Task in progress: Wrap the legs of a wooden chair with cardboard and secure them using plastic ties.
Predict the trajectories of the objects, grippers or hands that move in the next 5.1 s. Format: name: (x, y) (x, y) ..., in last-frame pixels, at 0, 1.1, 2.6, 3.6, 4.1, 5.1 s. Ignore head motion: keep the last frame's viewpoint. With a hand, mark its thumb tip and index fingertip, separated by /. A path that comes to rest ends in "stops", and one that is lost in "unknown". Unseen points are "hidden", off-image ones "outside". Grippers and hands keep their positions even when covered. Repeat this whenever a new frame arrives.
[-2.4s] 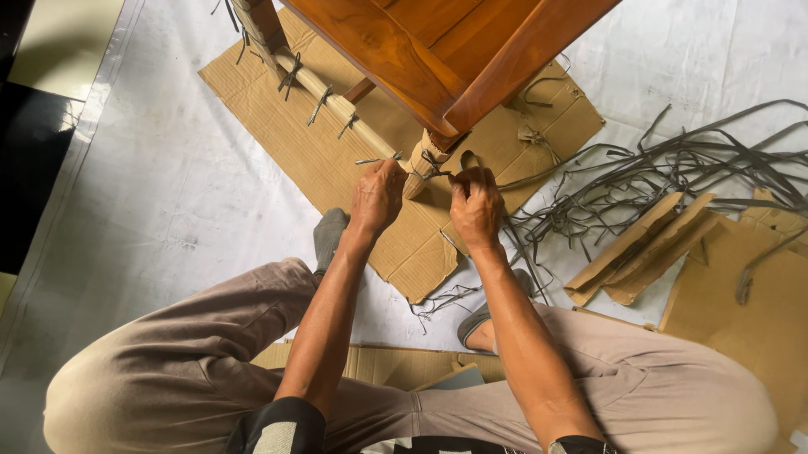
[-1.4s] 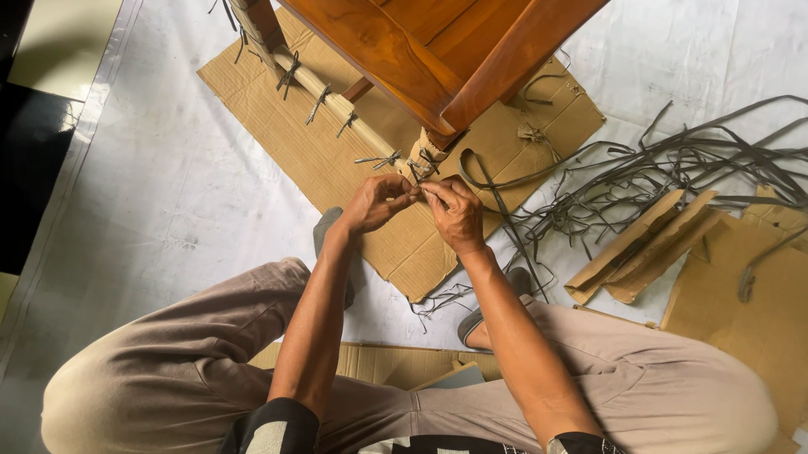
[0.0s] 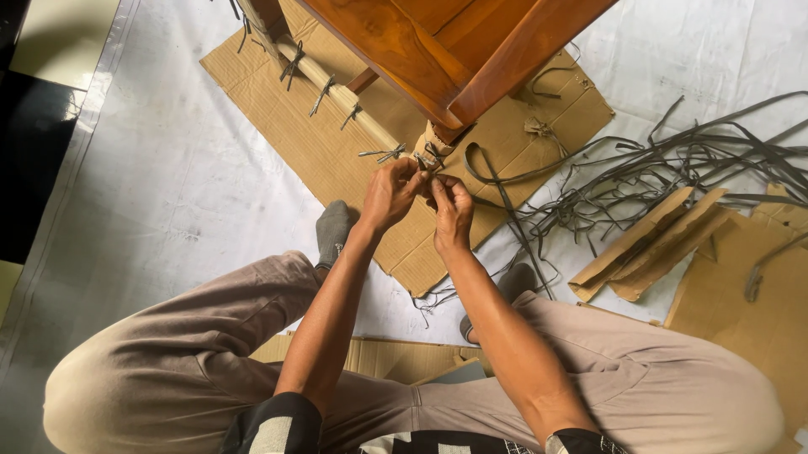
left hand: (427, 176)/(425, 179) (421, 181)/(423, 174) (420, 172)/(419, 173) (429, 199)/(418, 193) (432, 243)/(429, 233) (471, 251)/(470, 247)
right hand: (434, 177)/(432, 182) (424, 183)/(424, 177) (419, 191)/(421, 194) (473, 205)/(474, 203) (540, 239)/(546, 234) (548, 252)/(552, 254)

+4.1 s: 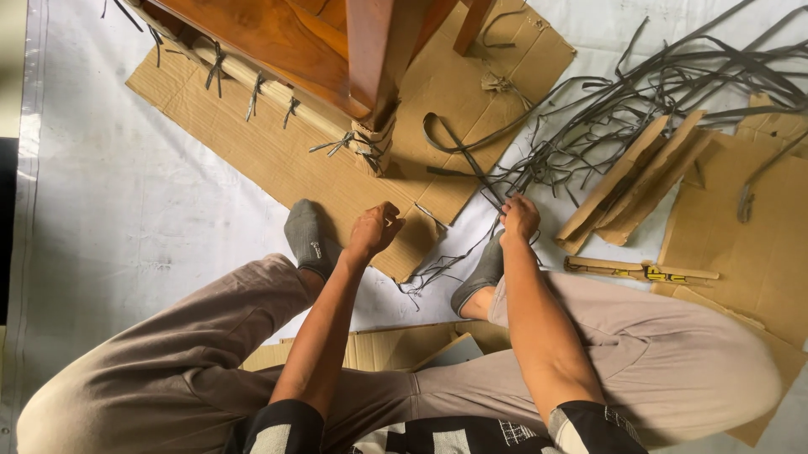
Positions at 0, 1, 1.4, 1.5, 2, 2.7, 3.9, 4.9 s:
thin dark plastic tie: hidden hidden (529, 225) (528, 220) (446, 186) hidden (373, 148) (374, 198)
left hand: (401, 224)/(396, 214) (441, 223)/(440, 220) (438, 223)/(437, 216) (438, 222)/(436, 214) (444, 203)/(445, 206) (343, 167)/(341, 171) (347, 154)/(347, 151) (377, 182)/(375, 182)
right hand: (511, 199)/(517, 192) (521, 210)/(525, 211) (502, 230)/(502, 235) (497, 225)/(500, 230) (447, 181)/(451, 184) (457, 184)/(460, 190) (403, 143)/(408, 149) (382, 196)/(379, 203)

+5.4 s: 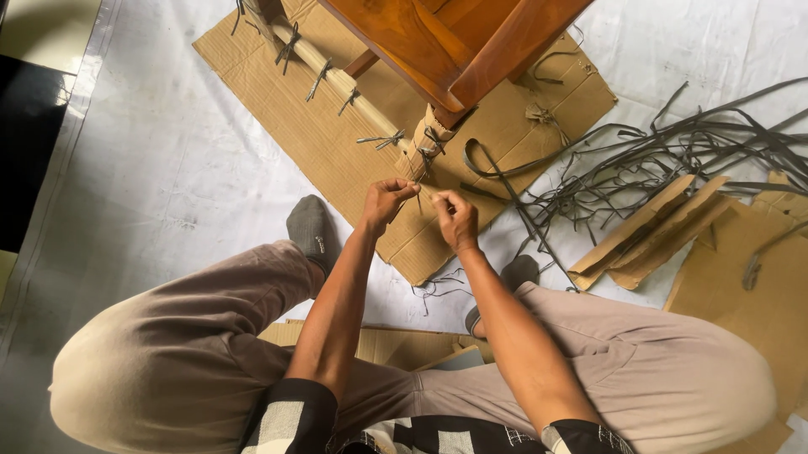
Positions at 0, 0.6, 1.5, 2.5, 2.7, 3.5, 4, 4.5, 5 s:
thin dark plastic tie: (420, 195) (414, 194) (419, 176) (419, 176) (421, 173) (425, 172) (423, 184) (419, 190) (417, 188)
left hand: (421, 190)/(416, 188) (421, 197)/(417, 192) (405, 162)/(416, 170) (409, 182)/(407, 178) (406, 173)/(403, 173) (406, 173)/(403, 173) (424, 188)/(424, 185) (422, 196)/(421, 191) (417, 198)/(414, 189)
right hand: (435, 197)/(433, 201) (418, 182)/(421, 182) (420, 182)/(418, 180) (430, 179)/(432, 174) (442, 173)/(445, 171) (445, 178)/(452, 180) (414, 201)/(413, 200) (419, 181)/(423, 180) (424, 180)/(421, 176)

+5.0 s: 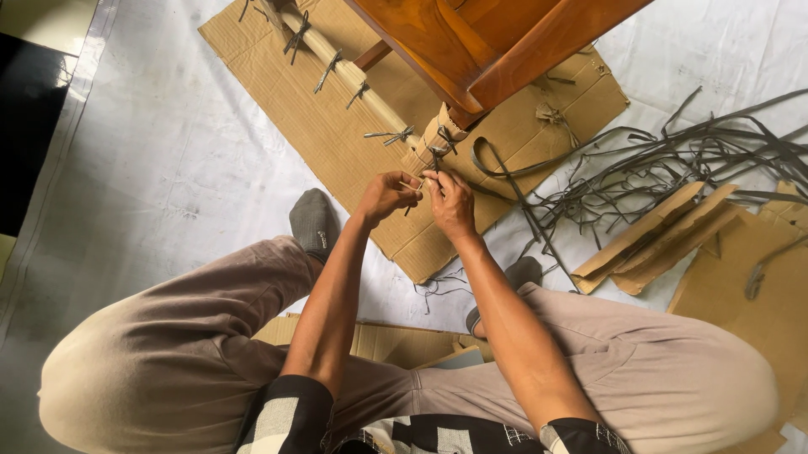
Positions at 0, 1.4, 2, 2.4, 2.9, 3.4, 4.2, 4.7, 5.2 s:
thin dark plastic tie: (420, 187) (428, 170) (425, 173) (425, 171) (429, 164) (431, 162) (436, 152) stops
thin grey plastic tie strand: (446, 279) (446, 279) (446, 279) (446, 279) (446, 279) (446, 279) (446, 279) (482, 259) (506, 199)
left hand: (420, 196)/(417, 188) (427, 171)/(427, 173) (422, 181)/(421, 173) (417, 176)/(416, 173) (416, 171)/(416, 168) (418, 174)/(416, 172) (431, 207)/(432, 202) (454, 226)/(460, 218) (459, 206)/(458, 209)
right hand: (429, 179)/(425, 175) (433, 178)/(431, 175) (429, 181)/(427, 175) (434, 175)/(436, 175) (439, 163)/(453, 158) (448, 151)/(457, 153) (478, 217)/(476, 217) (461, 253)/(461, 251) (490, 187)/(487, 189)

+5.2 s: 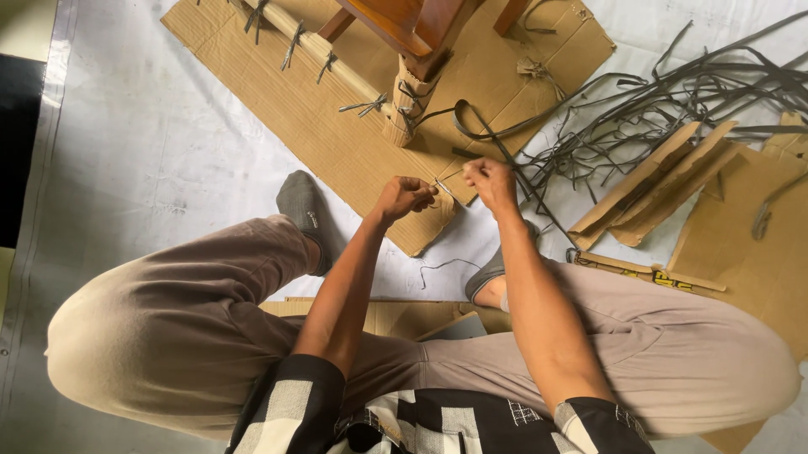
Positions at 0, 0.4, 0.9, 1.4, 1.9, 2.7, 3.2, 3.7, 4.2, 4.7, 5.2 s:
thin grey plastic tie strand: (460, 179) (426, 186) (400, 186) (386, 149) (311, 149) (329, 164) (364, 172) (372, 183) (369, 165) (368, 150) (355, 141)
left hand: (434, 191)/(434, 194) (432, 188)/(431, 193) (414, 196)/(415, 200) (372, 159)/(371, 140) (372, 155)/(377, 138) (369, 166)/(372, 168) (394, 171)/(392, 172) (404, 180)/(403, 181) (403, 176)/(404, 179) (401, 179)/(400, 175) (398, 162)/(397, 162)
right hand: (464, 168)/(461, 171) (426, 177)/(428, 185) (441, 155)/(437, 162) (452, 139)/(454, 141) (393, 131)/(392, 127) (427, 154)/(430, 163) (403, 189)/(403, 191) (397, 201)/(397, 205) (397, 169)/(400, 158) (408, 164)/(401, 158) (401, 161)/(400, 160)

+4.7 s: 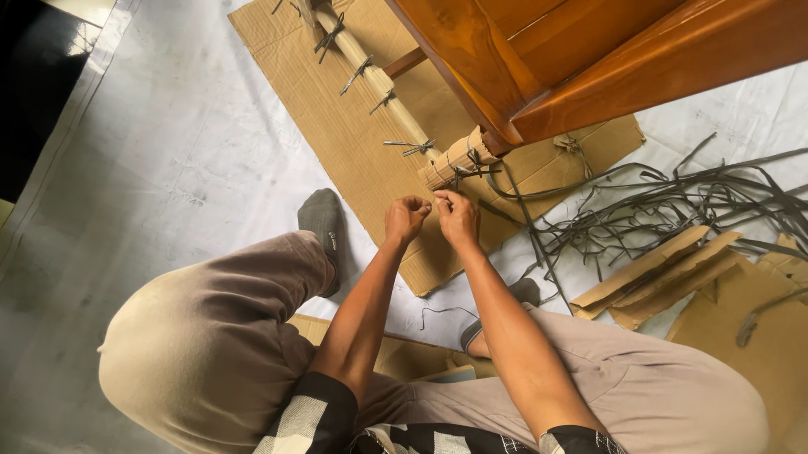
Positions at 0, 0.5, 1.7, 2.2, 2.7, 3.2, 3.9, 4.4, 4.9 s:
left hand: (428, 212)/(427, 207) (430, 196)/(428, 195) (425, 201)/(427, 195) (417, 192)/(414, 193) (414, 184)/(413, 184) (422, 203)/(422, 202) (429, 212)/(429, 208) (432, 218)/(433, 214) (427, 219)/(427, 220)
right hand: (441, 201)/(435, 194) (436, 198)/(435, 195) (437, 199)/(431, 194) (445, 196)/(455, 196) (461, 196)/(463, 194) (454, 202)/(460, 205) (440, 208)/(440, 202) (436, 196)/(438, 197) (434, 200)/(433, 197)

